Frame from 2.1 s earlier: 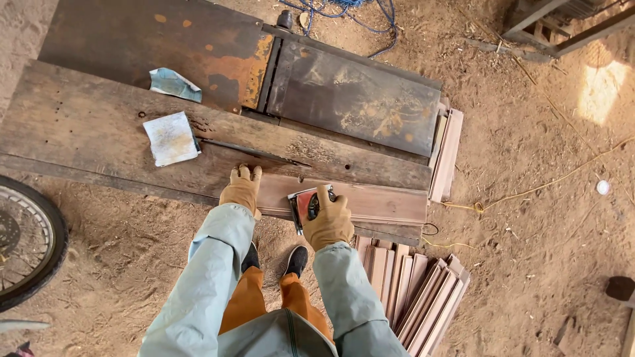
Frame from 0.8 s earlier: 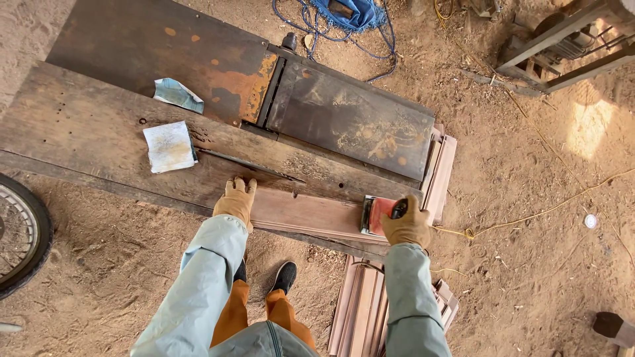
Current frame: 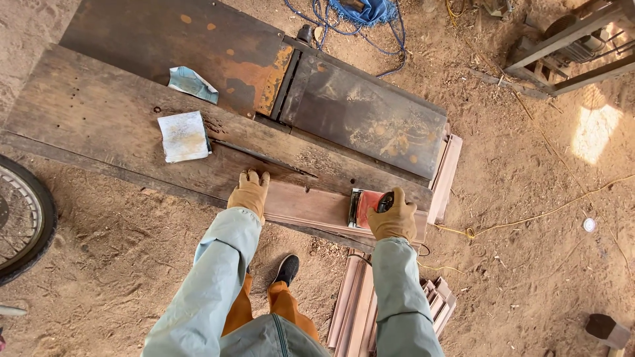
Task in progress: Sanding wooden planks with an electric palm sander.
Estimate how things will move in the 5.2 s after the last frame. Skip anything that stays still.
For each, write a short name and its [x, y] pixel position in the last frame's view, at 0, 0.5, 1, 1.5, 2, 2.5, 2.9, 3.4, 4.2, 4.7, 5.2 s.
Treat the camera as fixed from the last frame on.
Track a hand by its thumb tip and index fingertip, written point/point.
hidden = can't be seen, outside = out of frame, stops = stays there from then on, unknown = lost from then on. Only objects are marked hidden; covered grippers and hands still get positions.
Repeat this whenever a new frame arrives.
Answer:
red and black electric palm sander: [372, 209] [387, 213] [425, 222] [387, 221] [379, 216] [423, 221] [421, 219] [395, 215] [374, 213] [380, 215] [421, 221]
right hand: [369, 208]/[392, 190] [386, 215]/[410, 197] [430, 220]/[453, 211] [386, 222]/[409, 207] [377, 217]/[404, 199] [431, 219]/[453, 208] [429, 216]/[450, 205] [396, 213]/[420, 199] [372, 212]/[396, 194] [379, 214]/[401, 196] [428, 219]/[450, 209]

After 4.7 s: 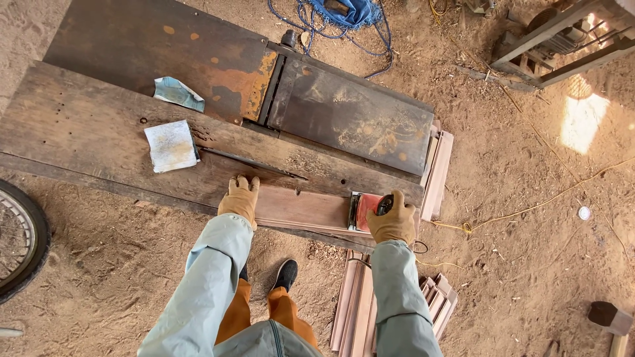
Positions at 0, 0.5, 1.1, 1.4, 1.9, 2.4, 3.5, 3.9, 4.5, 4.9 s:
red and black electric palm sander: [372, 212] [414, 217] [412, 225] [414, 220] [389, 201] [383, 195] [382, 203] [411, 216] [406, 222] [376, 222]
right hand: [371, 212]/[392, 192] [420, 214]/[442, 203] [414, 226]/[435, 211] [416, 218]/[440, 204] [390, 197]/[411, 186] [381, 193]/[402, 176] [382, 203]/[403, 182] [413, 217]/[435, 203] [408, 222]/[431, 207] [376, 223]/[397, 205]

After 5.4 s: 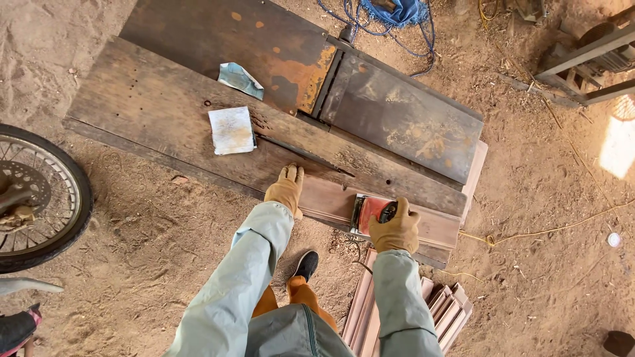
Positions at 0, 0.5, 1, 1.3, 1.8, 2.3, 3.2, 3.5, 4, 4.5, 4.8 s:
red and black electric palm sander: [374, 215] [332, 200] [315, 193] [313, 194] [305, 193] [352, 196] [335, 192] [321, 197] [314, 193] [315, 190] [320, 197]
left hand: [300, 220]/[299, 165] [283, 209]/[285, 163] [280, 215]/[283, 164] stops
right hand: [373, 216]/[397, 199] [330, 198]/[357, 184] [313, 195]/[335, 179] [309, 194]/[333, 177] [301, 195]/[325, 174] [351, 196]/[378, 180] [333, 191]/[359, 176] [322, 196]/[346, 178] [315, 196]/[340, 171] [316, 190]/[339, 172] [321, 196]/[343, 174]

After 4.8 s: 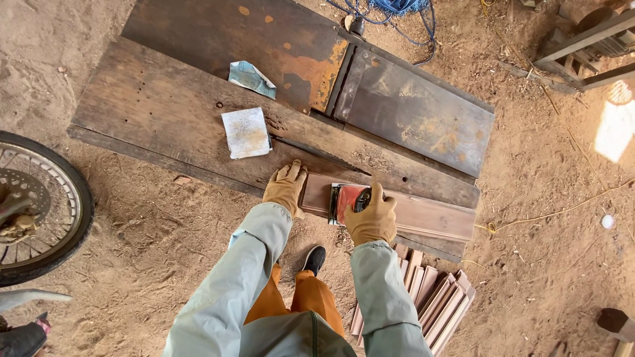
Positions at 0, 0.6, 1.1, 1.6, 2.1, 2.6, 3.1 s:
red and black electric palm sander: [350, 203] [373, 204] [351, 201] [363, 215] [432, 241] [473, 225] [458, 219]
left hand: [303, 219]/[304, 166] [304, 221]/[304, 166] [304, 220]/[304, 166] [303, 222]/[303, 167] [307, 227]/[306, 175] [395, 226]/[401, 191] [399, 232]/[402, 193]
right hand: [352, 202]/[374, 179] [373, 204]/[399, 186] [351, 202]/[375, 182] [363, 216]/[382, 196] [431, 242]/[454, 227] [472, 226]/[493, 209] [456, 219]/[474, 202]

